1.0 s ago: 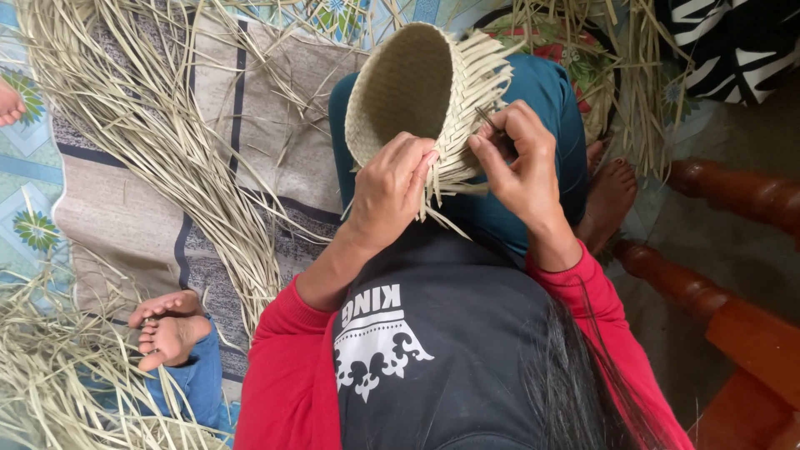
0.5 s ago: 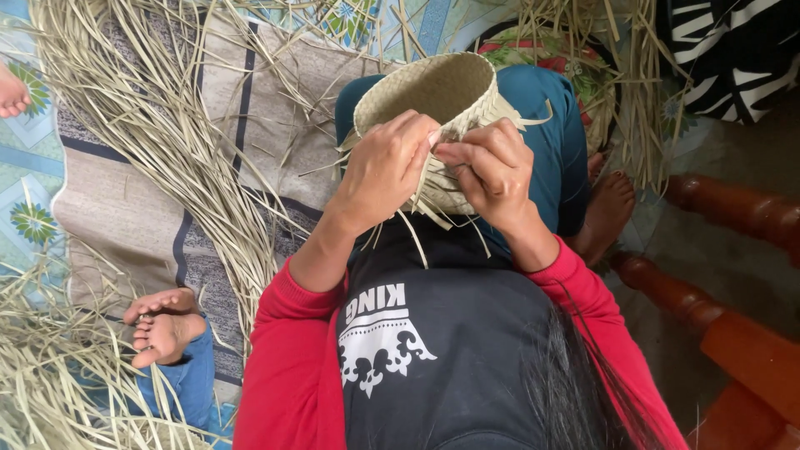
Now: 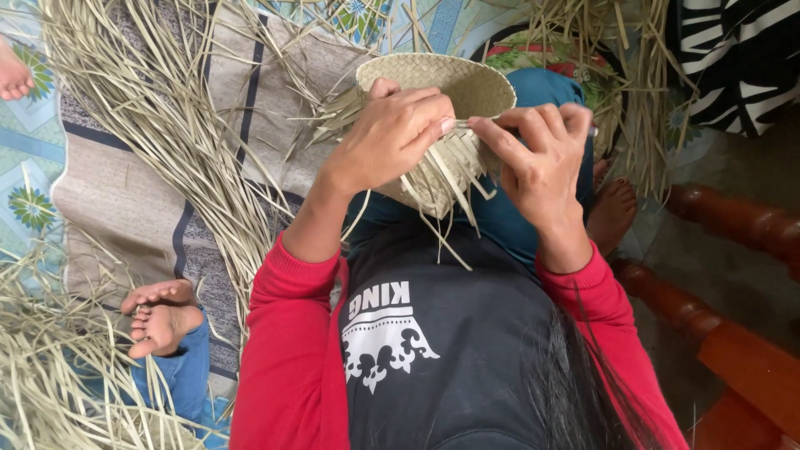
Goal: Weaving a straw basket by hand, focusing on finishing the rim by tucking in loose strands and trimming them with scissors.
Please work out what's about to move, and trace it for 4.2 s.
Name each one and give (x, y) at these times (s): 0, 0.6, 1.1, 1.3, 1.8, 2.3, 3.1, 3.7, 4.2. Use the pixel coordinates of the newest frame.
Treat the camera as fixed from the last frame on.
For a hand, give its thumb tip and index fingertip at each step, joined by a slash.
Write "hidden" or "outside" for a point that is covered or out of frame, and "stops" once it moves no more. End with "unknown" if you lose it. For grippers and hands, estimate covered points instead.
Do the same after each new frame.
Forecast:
woven straw basket: (435, 129) (422, 129) (427, 143) (430, 144) (426, 144) (431, 141) (442, 138) (453, 137) (459, 140)
thin dark metal weaving tool: (525, 126) (532, 110) (542, 109) (545, 112) (541, 109) (544, 120) (520, 177) (525, 190) (531, 190)
left hand: (447, 121)/(440, 129) (447, 103)/(466, 40) (449, 103)/(467, 104) (450, 103)/(468, 104) (449, 103)/(470, 101) (453, 115)/(473, 112) (468, 145)/(475, 142) (480, 153)/(474, 153) (478, 171)/(482, 146)
right hand: (493, 132)/(472, 115) (470, 108)/(475, 104) (498, 112)/(481, 104) (495, 119)/(476, 114) (464, 109)/(467, 108) (466, 110)/(500, 139) (474, 178)/(488, 165) (494, 180)/(500, 181) (496, 178)/(490, 168)

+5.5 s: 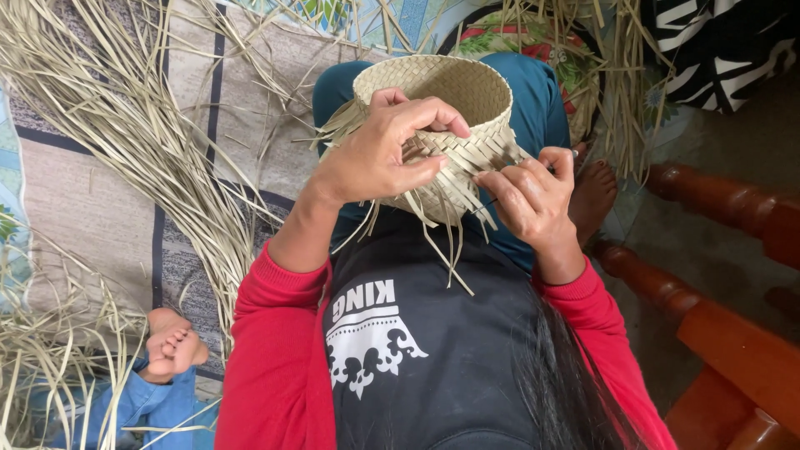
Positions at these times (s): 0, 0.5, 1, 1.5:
woven straw basket: (434, 135) (420, 129) (409, 105) (425, 112)
thin dark metal weaving tool: (525, 172) (495, 178) hidden hidden
left hand: (443, 159)/(464, 137) (423, 146)/(460, 105) (412, 126)/(408, 117) (412, 141)/(412, 135)
right hand: (481, 175)/(478, 170) (470, 160)/(465, 161) (463, 152)/(452, 137) (442, 162)/(453, 165)

